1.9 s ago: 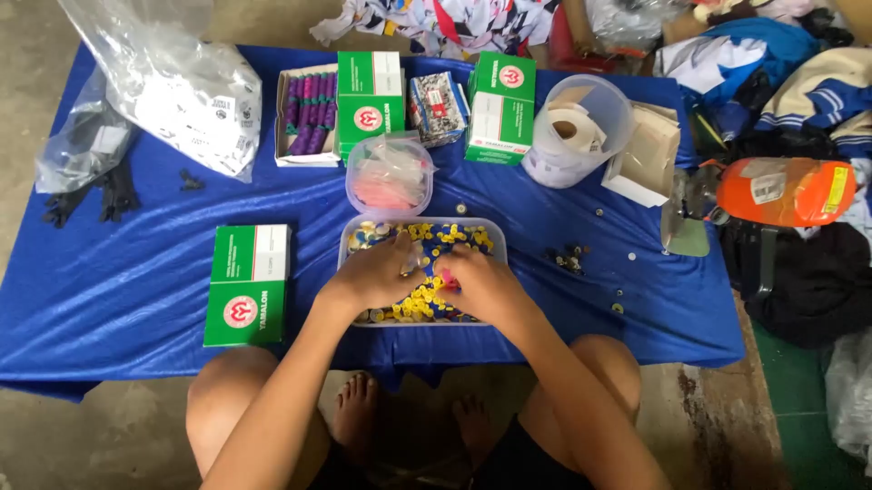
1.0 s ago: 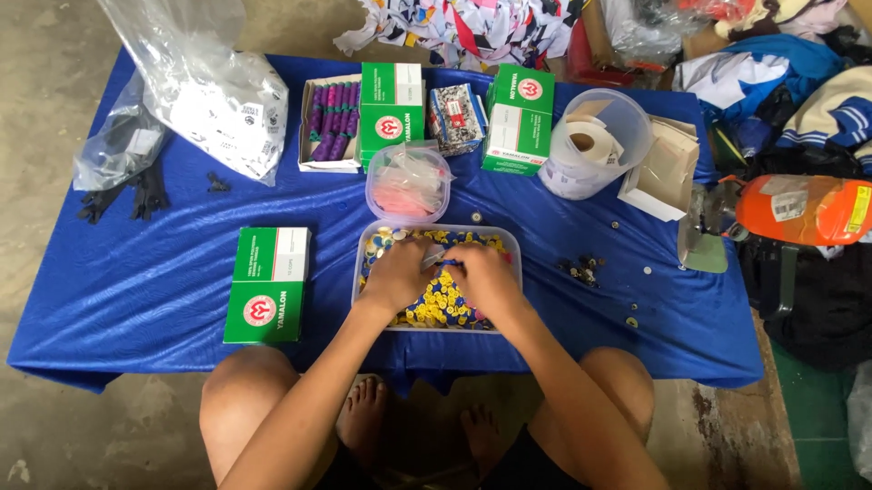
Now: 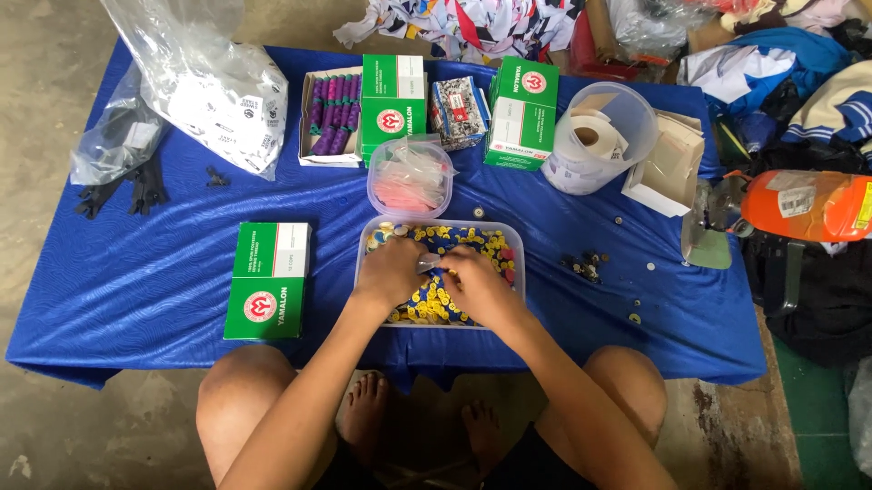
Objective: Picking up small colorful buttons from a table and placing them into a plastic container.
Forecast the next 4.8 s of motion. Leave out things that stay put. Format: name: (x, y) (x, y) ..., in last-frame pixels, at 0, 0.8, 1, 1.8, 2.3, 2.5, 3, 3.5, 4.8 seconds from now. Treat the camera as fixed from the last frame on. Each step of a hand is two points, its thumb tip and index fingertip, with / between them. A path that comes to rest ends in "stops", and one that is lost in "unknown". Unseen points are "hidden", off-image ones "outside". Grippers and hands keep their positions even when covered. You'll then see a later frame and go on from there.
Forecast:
small clear plastic bag: (428, 261) (419, 240) (422, 238) (422, 241) (432, 251) (432, 248) (439, 251) (439, 248) (417, 226)
pinch of blue buttons: hidden hidden (442, 243) (452, 252) (454, 257) (457, 247) (461, 236) hidden hidden
left hand: (424, 276)/(426, 261) (435, 253)/(435, 246) (439, 257)/(439, 244) (442, 248)/(451, 228) (447, 265)/(450, 253) (446, 261)/(444, 250) (451, 261)/(443, 243) (457, 273)/(445, 245) (437, 229)/(415, 227)
right hand: (445, 273)/(437, 264) (438, 262)/(438, 248) (441, 259)/(442, 244) (459, 257)/(443, 238) (454, 265)/(447, 245) (454, 251)/(450, 241) (469, 234)/(460, 228) (458, 246)/(449, 240) (418, 280)/(411, 262)

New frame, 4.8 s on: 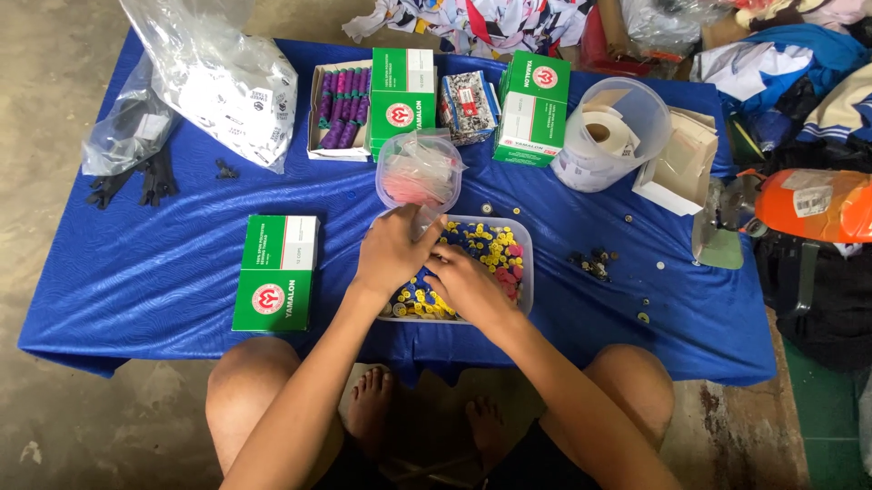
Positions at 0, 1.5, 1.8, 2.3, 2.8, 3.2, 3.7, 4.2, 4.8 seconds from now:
small clear plastic bag: (426, 220) (446, 251) (445, 247) (459, 244) (403, 216) (404, 213) (432, 208) (440, 222) (454, 241)
left hand: (446, 224)/(424, 222) (456, 269)/(448, 245) (456, 263)/(448, 239) (476, 258)/(459, 230) (391, 160)/(390, 166) (435, 184)/(414, 183) (459, 223)/(432, 204) (462, 234)/(450, 229) (456, 258)/(456, 232)
right hand: (426, 275)/(419, 257) (471, 251)/(455, 232) (471, 248)/(453, 233) (482, 238)/(464, 223) (432, 283)/(422, 268) (418, 278)/(410, 264) (459, 248)/(458, 232) (465, 245)/(463, 224) (479, 238)/(471, 221)

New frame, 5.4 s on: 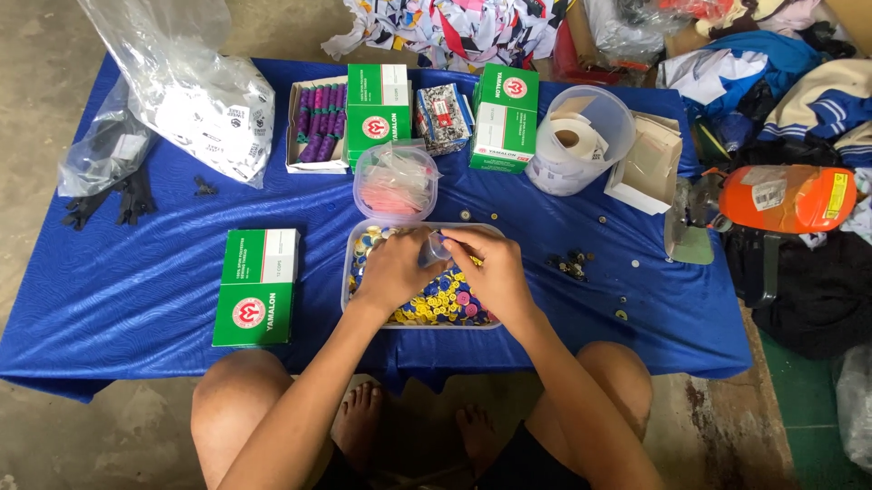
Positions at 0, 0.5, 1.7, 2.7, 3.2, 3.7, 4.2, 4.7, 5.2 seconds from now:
small clear plastic bag: (435, 248) (432, 241) (387, 216) (429, 250) (435, 252) (438, 250) (370, 200) (371, 214) (399, 236)
left hand: (442, 265)/(433, 242) (458, 254)/(445, 247) (406, 209)/(386, 203) (446, 270)/(435, 242) (457, 273)/(446, 247) (458, 271)/(446, 249) (379, 179)/(368, 169) (346, 164)/(372, 183) (426, 246)/(421, 242)
right hand: (453, 240)/(439, 226) (458, 231)/(444, 221) (417, 257)/(416, 251) (448, 248)/(435, 229) (449, 248)/(445, 228) (449, 245)/(445, 228) (439, 253)/(430, 243) (387, 275)/(383, 263) (434, 247)/(433, 230)

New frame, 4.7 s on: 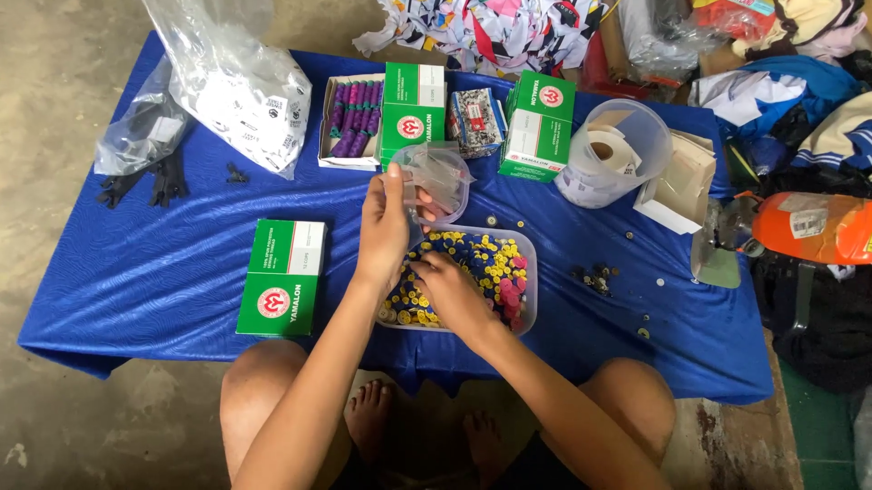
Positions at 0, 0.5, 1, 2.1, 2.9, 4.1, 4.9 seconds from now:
small clear plastic bag: (411, 215) (435, 238) (440, 236) (450, 238) (459, 253) (406, 216) (436, 234)
pinch of blue buttons: hidden (469, 245) (467, 242) (490, 231) hidden hidden hidden
left hand: (393, 164)/(413, 184) (461, 251)/(455, 246) (468, 248)/(462, 240) (473, 248)/(472, 229) (487, 270)/(474, 241) (390, 172)/(400, 184) (459, 245)/(455, 226)
right hand: (416, 276)/(412, 263) (468, 252)/(467, 235) (469, 249)/(467, 235) (488, 235)/(490, 222) (485, 253)/(469, 232) (386, 286)/(388, 293) (463, 259)/(462, 242)

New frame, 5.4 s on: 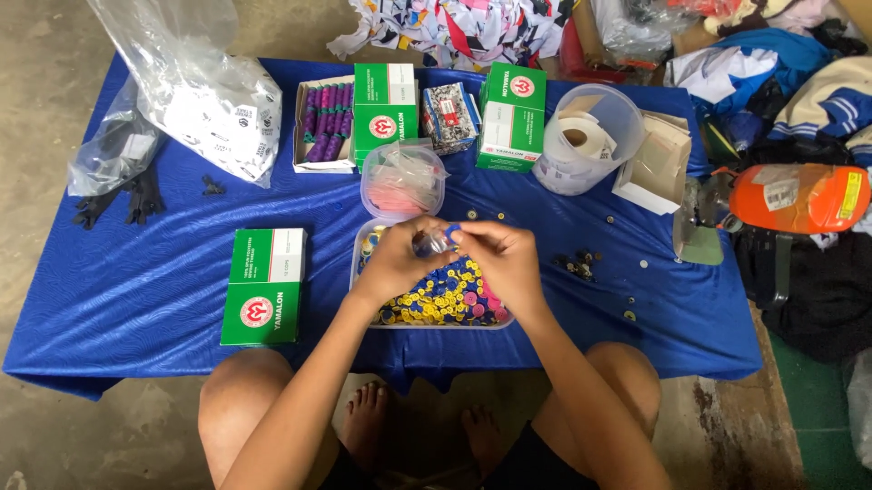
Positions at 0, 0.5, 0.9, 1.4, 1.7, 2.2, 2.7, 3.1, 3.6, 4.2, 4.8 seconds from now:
small clear plastic bag: (431, 242) (407, 230) (406, 246) (409, 245) (405, 234) (404, 235) (411, 237) (409, 236) (436, 254) stops
pinch of blue buttons: hidden hidden hidden (431, 251) (433, 241) (435, 247) (450, 244) (451, 249) (453, 254) hidden hidden
left hand: (457, 257)/(456, 229) (428, 236)/(422, 218) (408, 251)/(401, 248) (418, 251)/(422, 245) (420, 246)/(429, 232) (429, 244)/(431, 233) (439, 237)/(443, 225) (435, 242)/(436, 228) (452, 270)/(444, 251) (460, 272)/(446, 234) (466, 255)/(454, 225)
right hand: (454, 235)/(455, 223) (452, 243)/(442, 237) (418, 255)/(416, 237) (424, 253)/(422, 241) (426, 250)/(433, 241) (436, 235)/(431, 235) (448, 231)/(439, 227) (449, 242)/(443, 229) (460, 256)/(441, 240) (461, 259)/(441, 229) (455, 249)/(445, 207)

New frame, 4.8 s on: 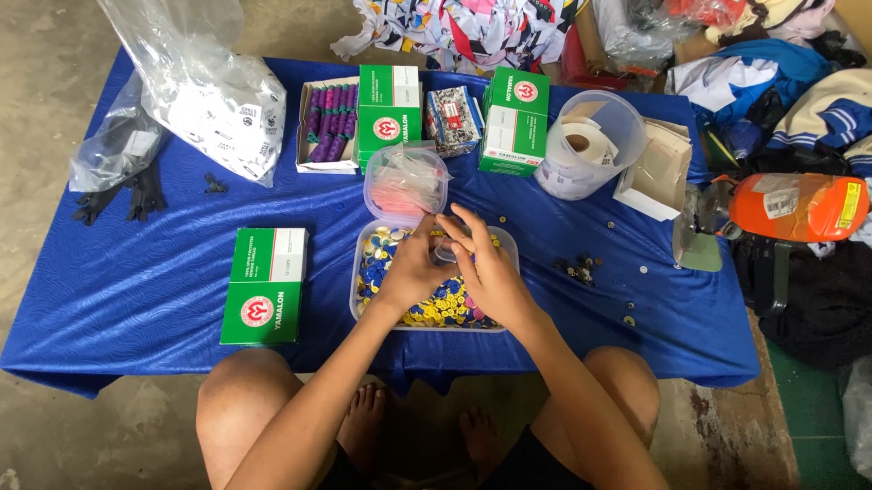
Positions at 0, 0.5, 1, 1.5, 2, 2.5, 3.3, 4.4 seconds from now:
small clear plastic bag: (443, 250) (366, 208) (386, 215) (409, 238) (411, 236) (419, 239) (425, 264) (426, 260)
left hand: (469, 257)/(457, 227) (332, 162)/(355, 166) (423, 209)/(420, 202) (433, 247)/(431, 241) (430, 247)/(433, 238) (437, 252)/(441, 243) (432, 219)/(450, 238) (433, 217)/(450, 232)
right hand: (459, 250)/(450, 208) (419, 286)/(412, 264) (417, 278)/(412, 270) (441, 255)/(439, 236) (447, 253)/(442, 233) (448, 246)/(448, 229) (458, 239)/(444, 226) (475, 229)/(469, 232)

